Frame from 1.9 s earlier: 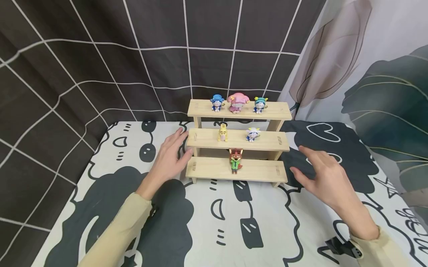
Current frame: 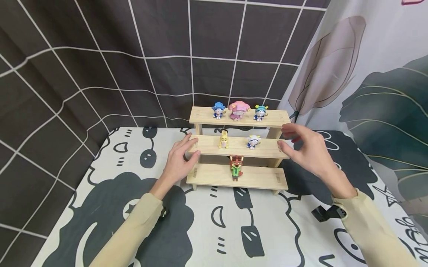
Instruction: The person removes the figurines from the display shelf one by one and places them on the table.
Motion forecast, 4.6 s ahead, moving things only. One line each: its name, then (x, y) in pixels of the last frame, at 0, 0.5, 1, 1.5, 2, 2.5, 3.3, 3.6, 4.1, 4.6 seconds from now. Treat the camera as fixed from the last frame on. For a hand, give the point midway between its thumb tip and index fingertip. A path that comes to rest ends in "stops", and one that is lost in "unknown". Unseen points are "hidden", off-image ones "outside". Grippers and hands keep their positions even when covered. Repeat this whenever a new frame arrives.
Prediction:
right hand: (285, 136) (281, 122) (273, 113) (269, 111) (267, 111) (265, 111) (264, 113) (264, 113) (264, 114) (264, 117)

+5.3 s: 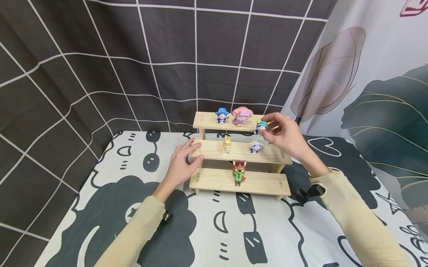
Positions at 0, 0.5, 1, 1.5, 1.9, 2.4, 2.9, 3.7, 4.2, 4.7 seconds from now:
small figurine with teal and green hat: (261, 128) (258, 134) (255, 138) (251, 143) (248, 149) (244, 154) (240, 160) (233, 170) (228, 178) (222, 187)
right hand: (265, 127) (261, 132) (258, 137) (254, 143) (250, 149) (247, 155) (243, 160) (235, 171) (230, 178) (224, 188)

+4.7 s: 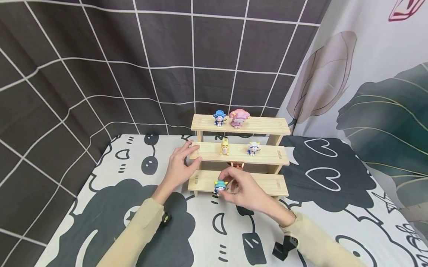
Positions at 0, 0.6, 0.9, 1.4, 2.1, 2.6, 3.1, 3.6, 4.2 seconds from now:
small figurine with teal and green hat: (220, 188) (214, 195) (212, 199) (208, 205) (200, 214) (196, 219) (193, 222) stops
right hand: (222, 189) (215, 197) (213, 201) (209, 206) (201, 217) (197, 222) (195, 224) stops

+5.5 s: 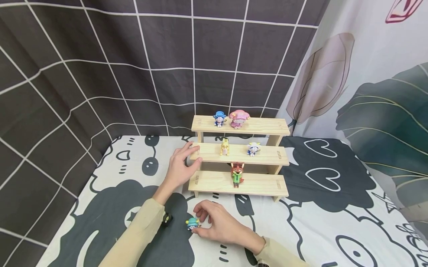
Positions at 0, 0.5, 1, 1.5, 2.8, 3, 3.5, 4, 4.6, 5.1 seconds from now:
right hand: (196, 224) (206, 209) (220, 187) (230, 175) (248, 139) (250, 134) (253, 127) (253, 122) (254, 119) (249, 118)

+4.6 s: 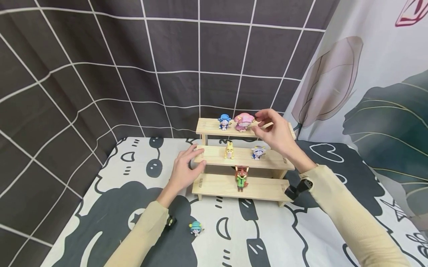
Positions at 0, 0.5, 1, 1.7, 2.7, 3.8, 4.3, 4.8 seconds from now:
right hand: (259, 122) (255, 121) (251, 121) (247, 120) (247, 120) (247, 122) (249, 123) (251, 126)

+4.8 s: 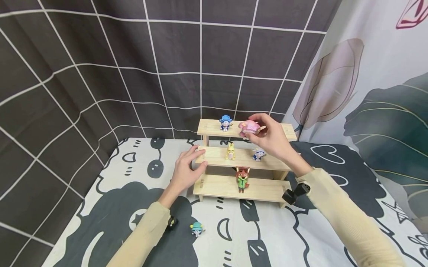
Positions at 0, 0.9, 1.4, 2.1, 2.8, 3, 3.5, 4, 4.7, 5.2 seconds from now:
pink hooded figurine: (249, 128) (249, 137) (248, 144) (248, 152) (246, 160) (244, 165) (241, 173) (239, 179) (237, 188) (236, 192)
right hand: (252, 127) (252, 137) (250, 144) (250, 153) (247, 162) (246, 166) (243, 174) (241, 180) (238, 190) (237, 194)

